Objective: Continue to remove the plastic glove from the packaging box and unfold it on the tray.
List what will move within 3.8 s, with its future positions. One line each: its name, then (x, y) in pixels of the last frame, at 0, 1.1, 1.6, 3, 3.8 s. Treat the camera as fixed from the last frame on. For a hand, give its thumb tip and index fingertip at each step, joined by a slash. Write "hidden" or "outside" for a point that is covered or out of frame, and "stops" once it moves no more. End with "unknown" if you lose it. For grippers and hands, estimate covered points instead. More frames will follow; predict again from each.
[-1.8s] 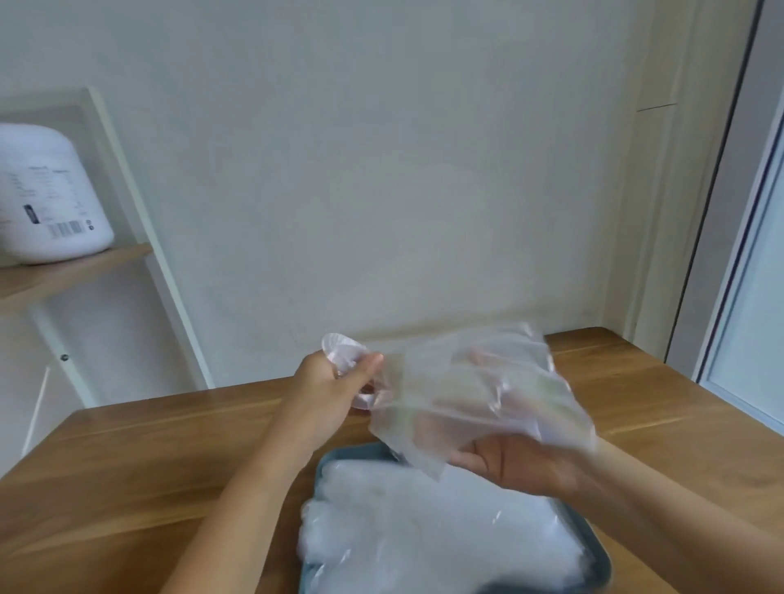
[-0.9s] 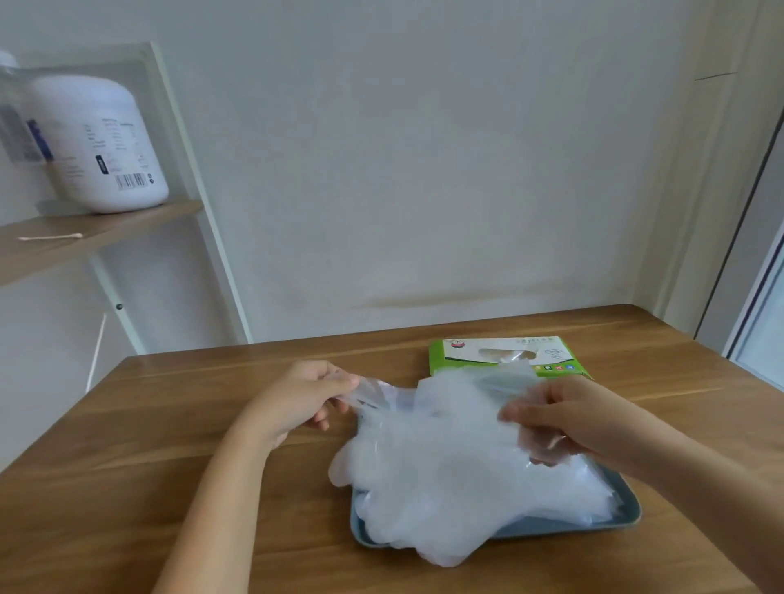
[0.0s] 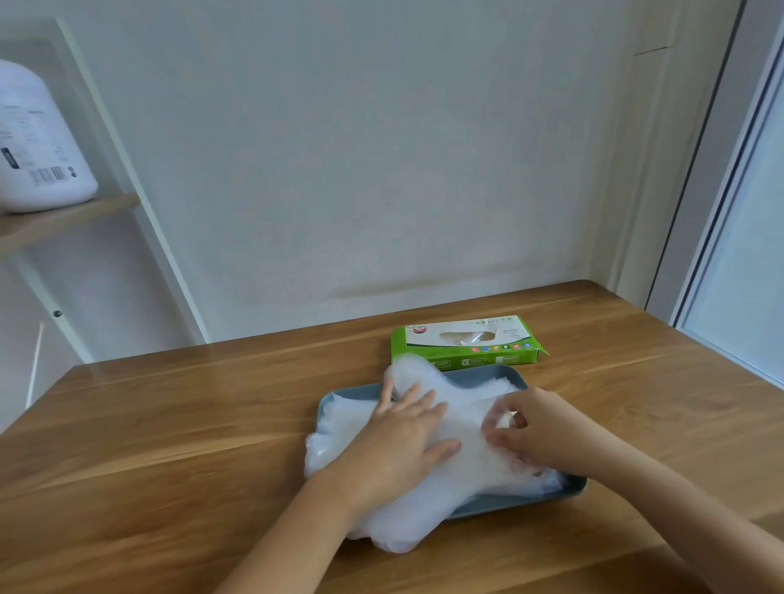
green and white glove box: (466, 342) (466, 342) (466, 342) (436, 336) (438, 345)
clear plastic glove: (435, 451) (447, 447) (440, 450) (440, 398) (440, 398)
left hand: (456, 433)/(450, 391) (464, 461)/(453, 406) (430, 502)/(403, 401) (410, 357)/(405, 320) (399, 370)/(403, 326)
right hand: (489, 429)/(486, 434) (503, 374)/(499, 343) (504, 489)/(453, 400) (435, 338)/(432, 347) (435, 345)/(436, 343)

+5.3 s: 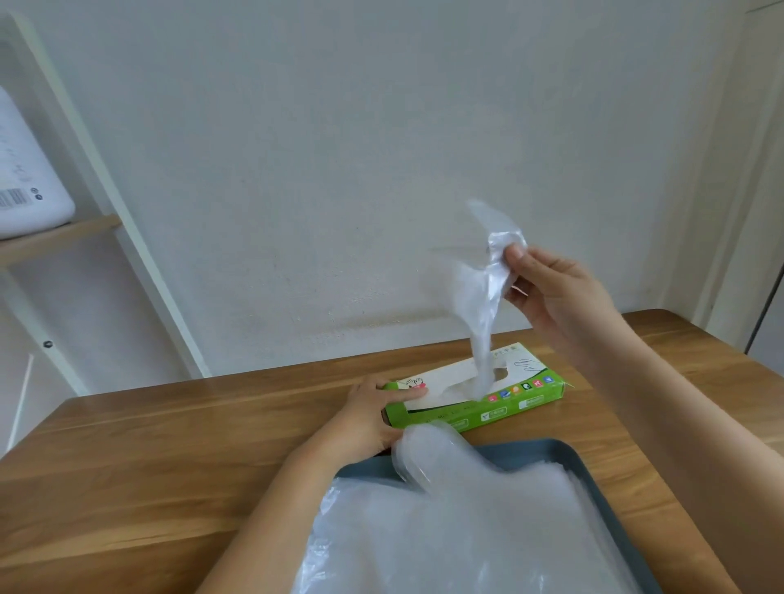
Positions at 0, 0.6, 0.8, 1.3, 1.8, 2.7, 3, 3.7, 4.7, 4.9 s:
clear plastic glove: (483, 288) (459, 352) (414, 339) (452, 336) (451, 370) (459, 380) (459, 374) (455, 374) outside (436, 576)
clear plastic glove: hidden hidden hidden hidden hidden hidden hidden hidden (554, 550) (610, 470)
left hand: (422, 432)/(429, 392) (434, 339)/(442, 338) (410, 327)/(411, 339) (377, 325)/(372, 345) (424, 349)/(401, 309) (390, 343)/(389, 326) (387, 339)/(393, 337) (343, 264)/(334, 281) (351, 534)/(390, 458) (342, 484)/(329, 514)
right hand: (508, 251)/(487, 261) (453, 283)/(442, 279) (412, 349)/(459, 233) (478, 303)/(479, 313) (459, 339)/(467, 337) (468, 300)/(504, 330) (502, 297)/(539, 331) (491, 298)/(421, 294) (364, 428)/(302, 477) (492, 377)/(459, 392)

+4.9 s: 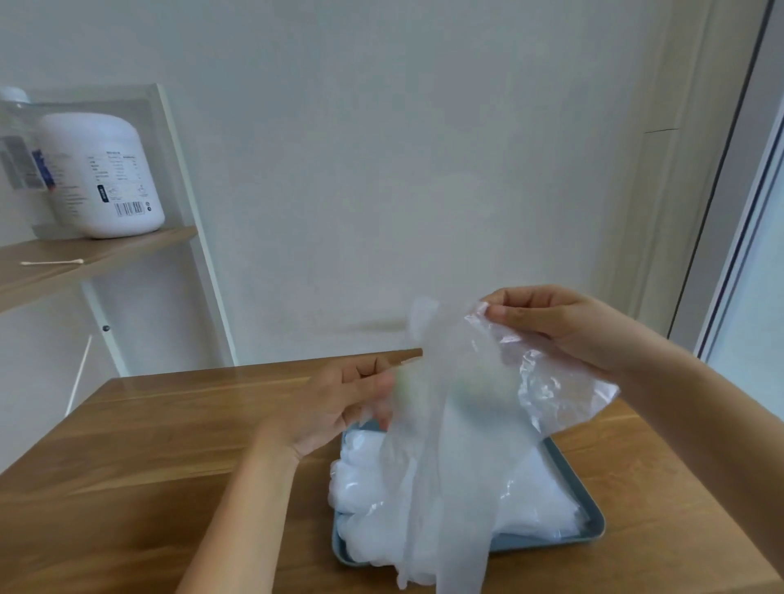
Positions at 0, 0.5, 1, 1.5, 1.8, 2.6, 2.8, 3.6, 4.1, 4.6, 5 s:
clear plastic glove: (453, 435) (439, 478) (447, 488) (450, 486) (456, 489) (456, 489) (456, 489) (456, 489) hidden hidden hidden
clear plastic glove: (545, 380) (486, 373) (486, 373) (486, 373) (486, 376) (481, 361) (467, 383) (439, 394) (438, 484) (453, 487) (454, 488)
left hand: (406, 379)/(396, 398) (380, 420)/(351, 429) (469, 479)/(444, 421) (455, 532)/(424, 424) (449, 538)/(423, 427) (457, 468)/(428, 388) (465, 440)/(411, 327) (376, 391)/(365, 422) (353, 449)/(350, 464) (478, 488)/(462, 428) (464, 522)/(431, 429)
right hand: (489, 318)/(472, 326) (491, 421)/(498, 431) (494, 424)/(497, 422) (498, 502)/(470, 435) (528, 380)/(531, 374) (487, 323)/(476, 319) (449, 373)/(430, 389) (470, 352)/(457, 343) (489, 436)/(494, 448) (482, 434)/(482, 394) (503, 497)/(474, 436)

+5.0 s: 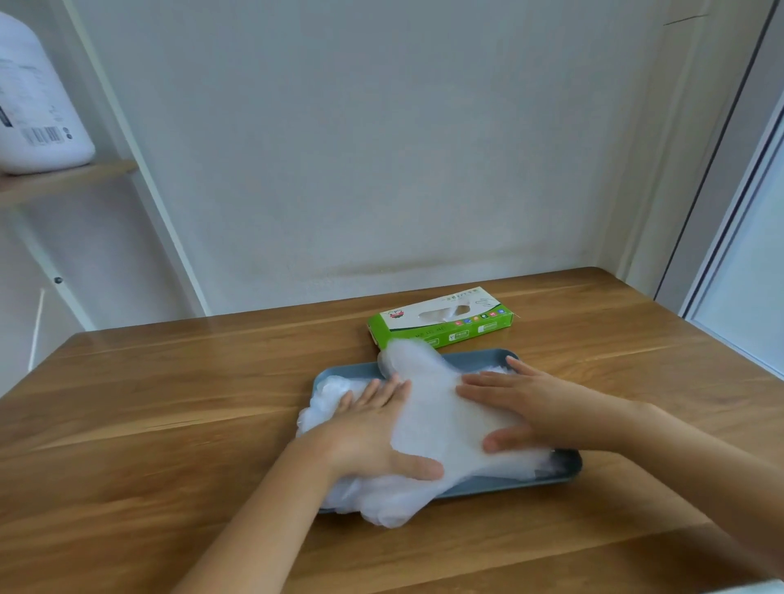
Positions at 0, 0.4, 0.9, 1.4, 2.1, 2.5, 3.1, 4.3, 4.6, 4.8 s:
clear plastic glove: hidden hidden hidden hidden (468, 281) (458, 278) (475, 219) (419, 322) (419, 325) (409, 342)
left hand: (438, 465)/(408, 374) (403, 422)/(385, 381) (387, 320)/(394, 306) (392, 337)/(403, 316) (393, 337)/(403, 313) (393, 338)/(401, 317) (399, 325)/(400, 305) (403, 310)/(388, 343) (393, 318)/(379, 331) (369, 310)/(381, 315)
right hand: (479, 440)/(453, 380) (479, 337)/(475, 333) (419, 312)/(427, 316) (430, 324)/(431, 325) (493, 250)/(482, 254) (475, 232)/(483, 233) (467, 217)/(458, 229) (425, 320)/(425, 245) (429, 299)/(419, 276) (471, 314)/(437, 287)

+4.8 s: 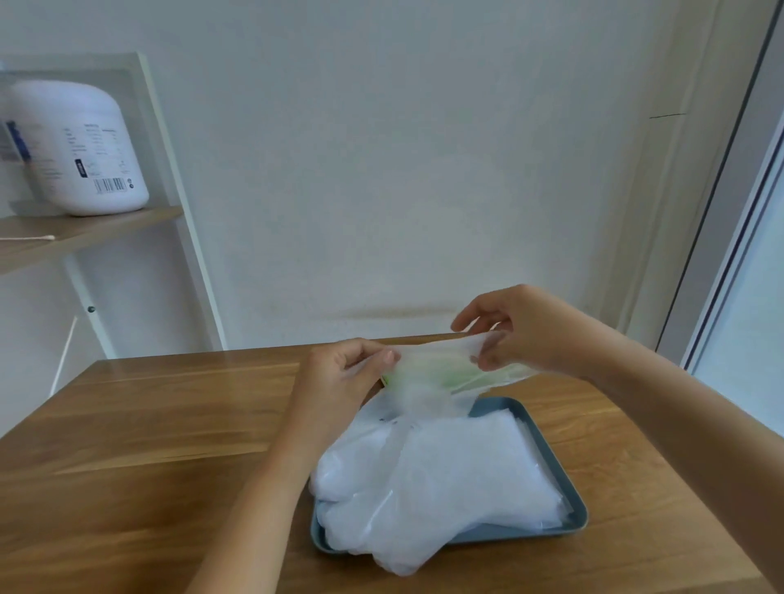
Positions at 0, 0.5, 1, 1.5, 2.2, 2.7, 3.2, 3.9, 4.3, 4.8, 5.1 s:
clear plastic glove: (423, 386) (396, 399) (415, 465) (440, 477) (433, 477) (434, 487) stops
clear plastic glove: hidden hidden hidden hidden hidden hidden hidden (448, 355) (470, 323) (455, 361) (451, 387)
left hand: (389, 354)/(401, 360) (361, 327)/(369, 342) (400, 389)/(391, 401) (466, 424)/(466, 408) (460, 517)/(417, 422) (387, 395)/(372, 372) (398, 382)/(416, 374) (397, 387)/(421, 375) (395, 385)/(420, 375) (419, 301)/(435, 319) (459, 365)/(449, 386)
right hand: (482, 363)/(452, 337) (460, 338)/(461, 375) (488, 407)/(498, 442) (512, 424)/(499, 446) (482, 492)/(455, 422) (465, 359)/(459, 357) (430, 360)/(423, 359) (445, 349)/(447, 355) (488, 289)/(481, 286) (463, 290)/(454, 300) (435, 325)/(438, 327)

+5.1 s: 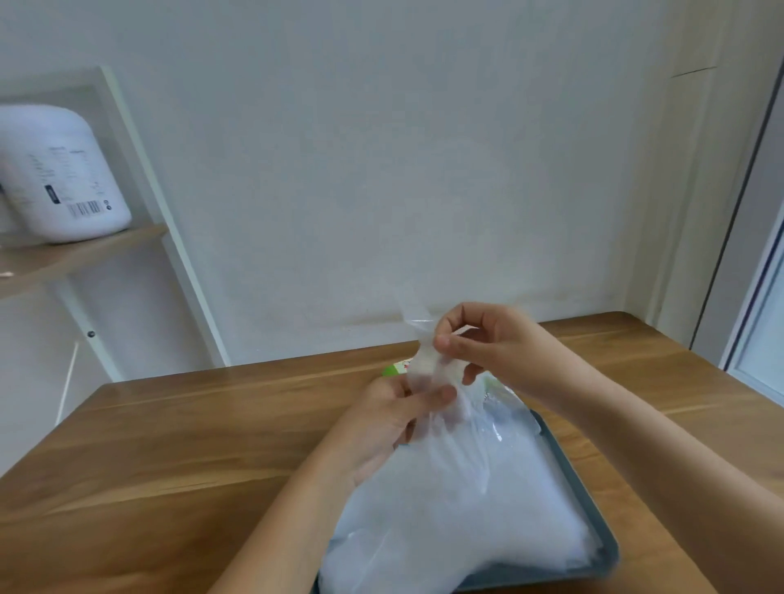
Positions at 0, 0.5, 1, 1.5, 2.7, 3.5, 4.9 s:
clear plastic glove: (453, 410) (416, 410) (433, 399) (425, 378) (451, 503) (455, 499) (450, 507)
left hand: (461, 385)/(453, 406) (386, 370)/(413, 370) (400, 384)/(389, 312) (356, 361)/(339, 395) (490, 485)/(458, 419) (428, 561)/(417, 432) (396, 400)/(421, 388)
right hand: (430, 341)/(434, 343) (444, 422)/(411, 387) (420, 319)/(462, 342) (463, 272)/(462, 331) (501, 440)/(522, 471) (535, 542)/(491, 446) (450, 368)/(456, 370)

